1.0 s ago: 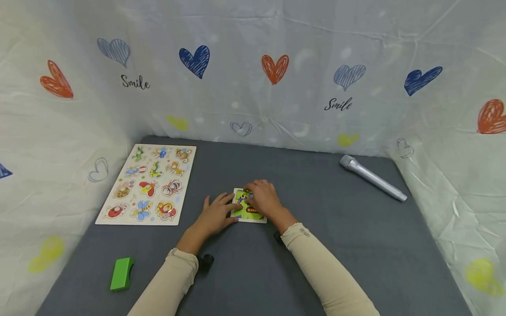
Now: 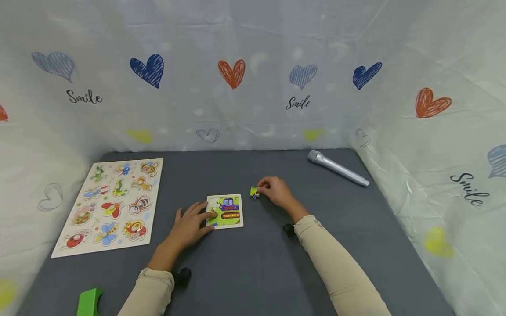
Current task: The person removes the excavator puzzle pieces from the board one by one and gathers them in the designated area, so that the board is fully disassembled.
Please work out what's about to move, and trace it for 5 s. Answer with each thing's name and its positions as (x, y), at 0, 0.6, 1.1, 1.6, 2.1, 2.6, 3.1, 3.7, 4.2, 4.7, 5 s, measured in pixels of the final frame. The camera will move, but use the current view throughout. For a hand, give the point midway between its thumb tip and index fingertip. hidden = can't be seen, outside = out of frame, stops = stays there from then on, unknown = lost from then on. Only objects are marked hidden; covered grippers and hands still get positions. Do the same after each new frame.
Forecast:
green and purple cab-window puzzle piece: (225, 202) (225, 202) (225, 202) (222, 201) (224, 200) (223, 200) (224, 200) (262, 193) (266, 198) stops
right hand: (254, 189) (254, 193) (221, 202) (218, 202) (219, 198) (222, 198) (219, 200) (261, 188) (266, 191) (230, 202) (228, 206)

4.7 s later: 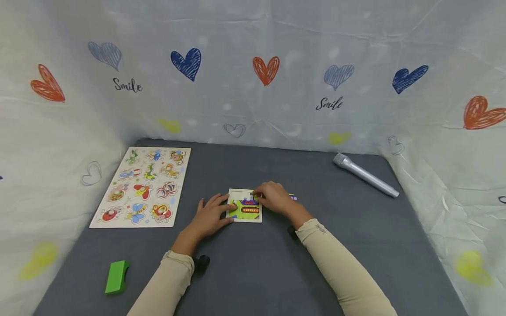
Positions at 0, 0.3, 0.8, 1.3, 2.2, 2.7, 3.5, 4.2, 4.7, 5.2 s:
green and purple top-right corner puzzle piece: (255, 197) (254, 197) (255, 197) (255, 198) (255, 195) (256, 195) (288, 188) (305, 199) stops
right hand: (253, 197) (250, 201) (250, 197) (250, 202) (251, 197) (251, 194) (286, 185) (304, 193) (261, 196) (249, 203)

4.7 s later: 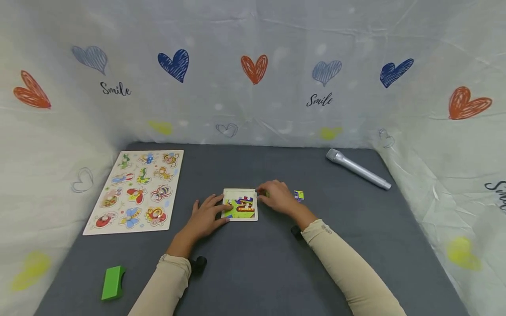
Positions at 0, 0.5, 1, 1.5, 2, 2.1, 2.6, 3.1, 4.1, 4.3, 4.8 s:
green and orange bucket puzzle piece: (230, 204) (230, 204) (230, 204) (230, 204) (231, 203) (231, 203) (232, 203) (263, 199) (272, 207) stops
right hand: (256, 194) (244, 202) (245, 203) (229, 201) (230, 201) (230, 202) (229, 200) (261, 195) (255, 198) (243, 199) (236, 201)

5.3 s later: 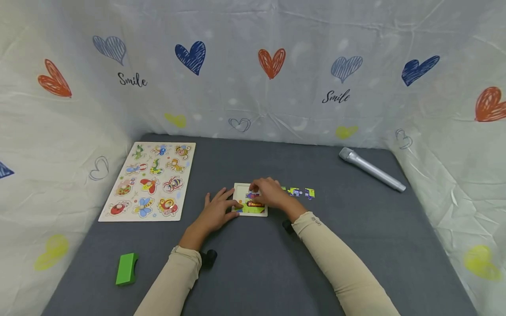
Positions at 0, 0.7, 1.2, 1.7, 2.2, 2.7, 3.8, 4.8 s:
purple and red center puzzle piece: (251, 197) (251, 197) (254, 191) (279, 192) (297, 204) (296, 204) hidden (296, 203)
purple and red right-edge puzzle piece: (259, 204) (259, 204) (259, 204) (259, 204) (259, 204) (259, 204) (262, 200) (310, 205)
right hand: (248, 196) (248, 191) (253, 185) (278, 186) (297, 196) (290, 194) (264, 200) (311, 205)

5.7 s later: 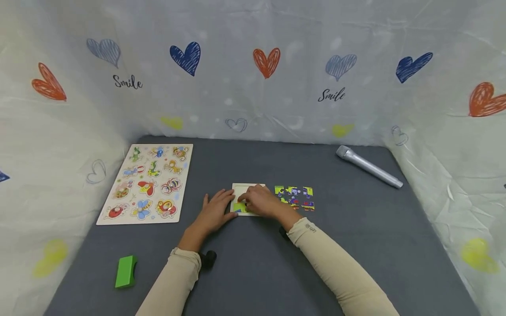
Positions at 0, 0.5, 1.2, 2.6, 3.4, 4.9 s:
green and blue corner puzzle piece: (238, 208) (238, 207) (274, 209) (283, 219) stops
green bottom-edge puzzle piece: (247, 210) (247, 210) (247, 210) (248, 209) (264, 208) (295, 220)
right hand: (239, 206) (239, 203) (270, 203) (250, 207) (268, 203) (257, 203)

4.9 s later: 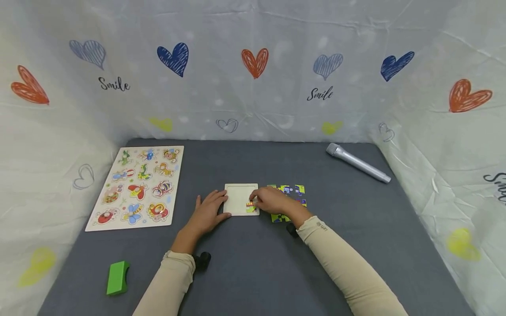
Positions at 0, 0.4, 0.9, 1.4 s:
green corner puzzle piece with red track: (251, 207) (252, 207) (291, 208) (305, 217)
right hand: (250, 202) (250, 200) (290, 201) (303, 209)

